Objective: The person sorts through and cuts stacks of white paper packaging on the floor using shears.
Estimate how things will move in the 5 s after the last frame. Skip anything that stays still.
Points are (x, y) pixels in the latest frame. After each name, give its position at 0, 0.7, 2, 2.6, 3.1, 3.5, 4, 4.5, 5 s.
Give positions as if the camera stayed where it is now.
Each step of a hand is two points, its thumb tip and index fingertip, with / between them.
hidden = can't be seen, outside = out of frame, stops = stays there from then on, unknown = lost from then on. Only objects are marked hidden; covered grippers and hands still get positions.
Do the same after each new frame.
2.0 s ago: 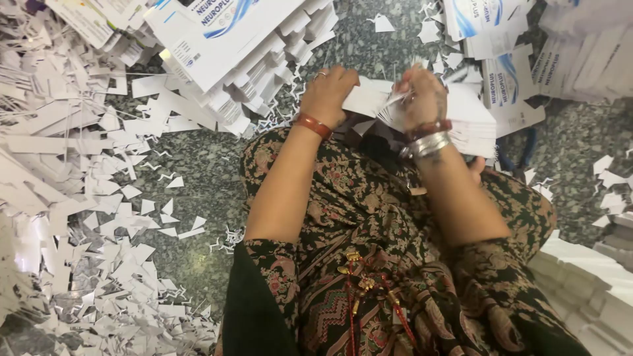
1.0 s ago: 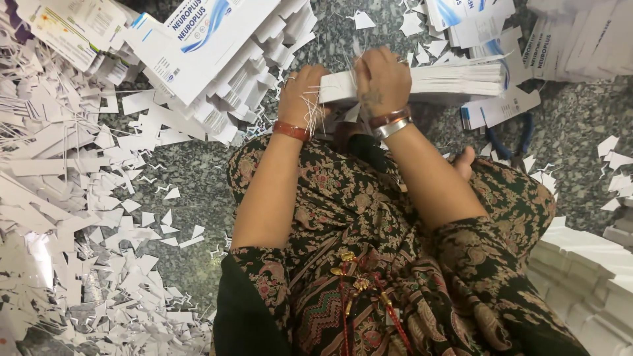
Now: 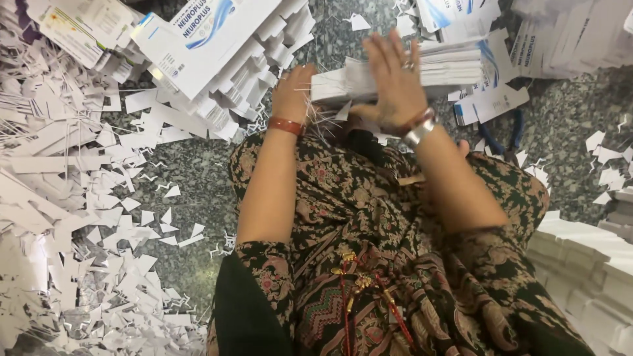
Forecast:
stack of white carton blanks: (398, 75) (382, 93) (398, 88) (399, 84) (402, 85) (394, 81) (383, 82) (381, 83) (388, 78)
blue-handled shears: (502, 135) (502, 135) (502, 121) (589, 143) (570, 105) (473, 124) (404, 96) (384, 92) (372, 212)
left hand: (318, 109)/(312, 68) (380, 144)/(397, 107) (341, 105)/(342, 59) (339, 105)/(336, 57) (333, 87)/(338, 59) (337, 84)/(339, 61) (338, 73)/(341, 62) (341, 79)/(342, 62) (342, 77)/(342, 59)
right hand: (352, 110)/(368, 40) (365, 91)/(371, 76) (492, 133)/(507, 133) (570, 143)/(587, 145) (551, 146)/(564, 109) (489, 157)/(490, 134) (431, 129)/(412, 104) (412, 116)/(402, 97) (395, 225)/(376, 226)

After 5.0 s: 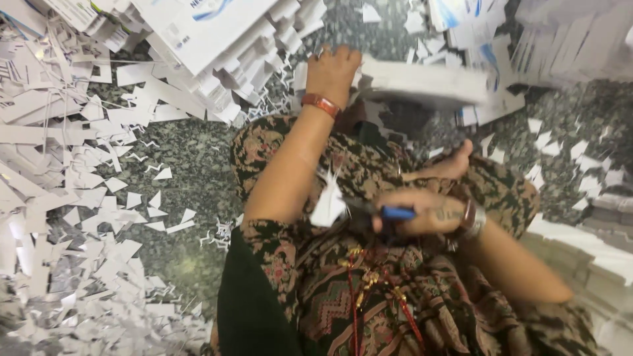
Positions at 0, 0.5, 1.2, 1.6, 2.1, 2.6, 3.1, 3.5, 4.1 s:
stack of white carton blanks: (396, 81) (392, 85) (386, 80) (387, 85) (384, 83) (391, 84) (393, 101) (388, 85) (387, 87)
blue-handled shears: (378, 214) (372, 151) (418, 93) (416, 88) (410, 90) (397, 106) (410, 146) (402, 110) (406, 97)
left hand: (350, 76)/(352, 58) (355, 67)/(351, 60) (364, 82)/(353, 62) (352, 86)/(353, 64) (345, 81)/(351, 63) (347, 78)/(351, 64) (350, 79)/(357, 69) (349, 77)/(355, 61) (361, 77)/(366, 62)
right hand: (398, 227)/(378, 227) (400, 188)/(384, 173) (447, 132)/(423, 103) (440, 121)/(427, 96) (424, 113)/(421, 101) (411, 135)/(406, 137) (421, 180)/(413, 171) (425, 126)/(402, 117) (422, 115)/(415, 101)

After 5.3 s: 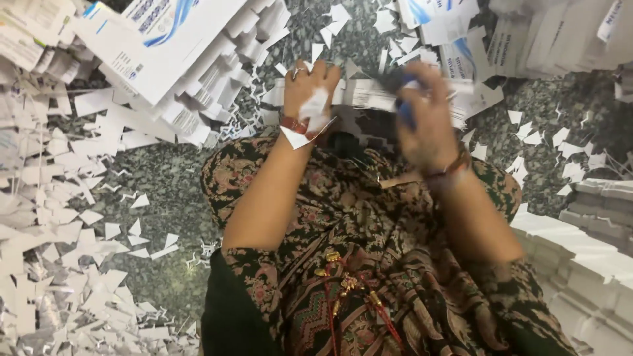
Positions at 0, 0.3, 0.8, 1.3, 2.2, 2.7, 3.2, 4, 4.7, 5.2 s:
stack of white carton blanks: (368, 96) (370, 98) (363, 92) (367, 98) (357, 92) (380, 110) (381, 110) (380, 108) stops
blue-handled shears: (402, 94) (405, 60) (383, 45) (382, 53) (379, 57) (406, 70) (403, 63) (400, 63) stops
left hand: (329, 93)/(331, 74) (333, 89)/(337, 72) (353, 99)/(366, 49) (365, 51)/(357, 24) (328, 69)/(329, 63) (315, 85)/(317, 59) (323, 78)/(327, 58) (349, 111)/(335, 94) (351, 108)/(343, 65) (341, 109)/(355, 84)
right hand: (403, 104)/(393, 93) (398, 81)/(409, 64) (381, 71)/(391, 62) (379, 76)/(388, 64) (375, 75)/(386, 66) (400, 84)/(409, 68) (400, 85)/(408, 71) (397, 83)/(403, 70) stops

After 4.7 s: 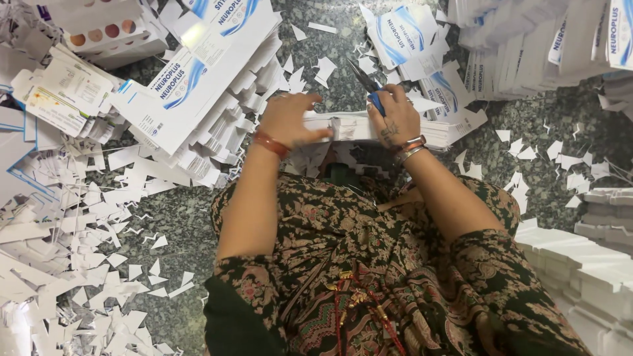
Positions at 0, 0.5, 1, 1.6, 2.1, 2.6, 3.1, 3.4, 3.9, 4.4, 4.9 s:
stack of white carton blanks: (358, 128) (357, 130) (345, 127) (343, 127) (341, 125) (337, 129) (342, 129) stops
blue-handled shears: (371, 90) (368, 92) (353, 89) (354, 86) (425, 105) (390, 144) (379, 158) (381, 149) (376, 209) (381, 149) (371, 145)
left hand: (330, 133)/(319, 100) (327, 137)/(336, 114) (311, 138)/(312, 97) (317, 143)/(312, 114) (311, 128)/(314, 112) (314, 131)/(316, 116) (312, 126)/(315, 113) (312, 126)/(316, 114) (313, 124)/(317, 116) (312, 133)/(316, 117) (313, 135)/(316, 118)
right hand: (371, 108)/(375, 96) (367, 108)/(373, 96) (352, 107)/(359, 93) (352, 106)/(359, 91) (419, 138)/(415, 117) (417, 165)/(400, 147) (396, 181)/(393, 166) (401, 172)/(395, 160) (390, 182)/(389, 180) (403, 173)/(391, 152) (387, 169)/(383, 150)

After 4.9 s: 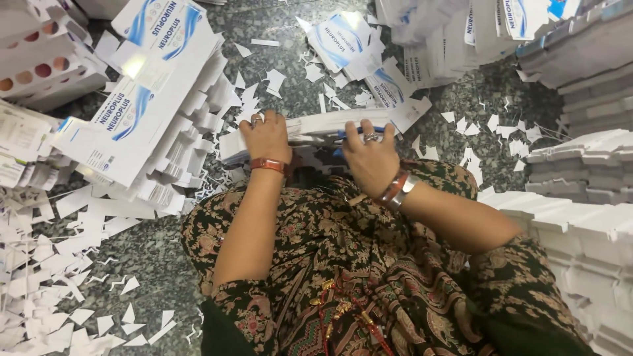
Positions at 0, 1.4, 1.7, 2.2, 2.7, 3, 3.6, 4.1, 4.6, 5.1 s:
stack of white carton blanks: (309, 133) (299, 130) (302, 127) (301, 124) (295, 126) (307, 134) (300, 138) (299, 134) (300, 138) (298, 141)
blue-handled shears: (336, 140) (335, 166) (340, 168) (345, 174) (350, 178) stops
left hand: (278, 141)/(278, 124) (272, 128)/(275, 123) (267, 134)/(269, 120) (273, 125)/(274, 120) (286, 147)/(271, 110) (110, 133)/(68, 144) (104, 145)/(37, 156) (302, 152)/(284, 116) (292, 130)/(289, 124) (289, 142)/(289, 137)
right hand: (356, 160)/(349, 142) (346, 186)/(331, 173) (360, 180)/(344, 161) (342, 172)/(332, 156) (316, 140)/(308, 109) (323, 143)/(317, 115) (316, 139)/(312, 117) (317, 139)/(310, 118) (318, 140)/(308, 120) (314, 144)/(305, 122)

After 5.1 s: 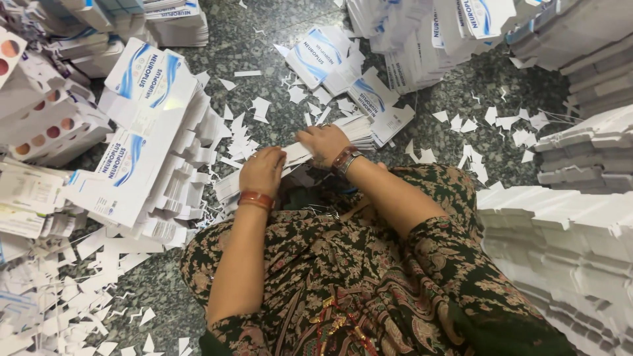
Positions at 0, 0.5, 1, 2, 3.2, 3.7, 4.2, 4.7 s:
stack of white carton blanks: (294, 157) (293, 155) (294, 153) (296, 155) (299, 146) (300, 148) (297, 154) (297, 148)
blue-handled shears: (349, 188) (349, 188) (349, 188) (349, 188) hidden hidden hidden (371, 142)
left hand: (285, 160)/(284, 155) (301, 175)/(265, 134) (273, 172)/(257, 144) (346, 231)/(330, 196) (280, 176)/(267, 148) (267, 166)/(265, 155) (263, 170)/(263, 159) (263, 165)/(259, 151)
right hand: (311, 157)/(300, 138) (313, 158)/(301, 137) (317, 153)/(294, 125) (316, 157)/(309, 134) (322, 156)/(318, 140) (387, 171)/(371, 165) (362, 183)/(362, 174) (389, 148)/(380, 145)

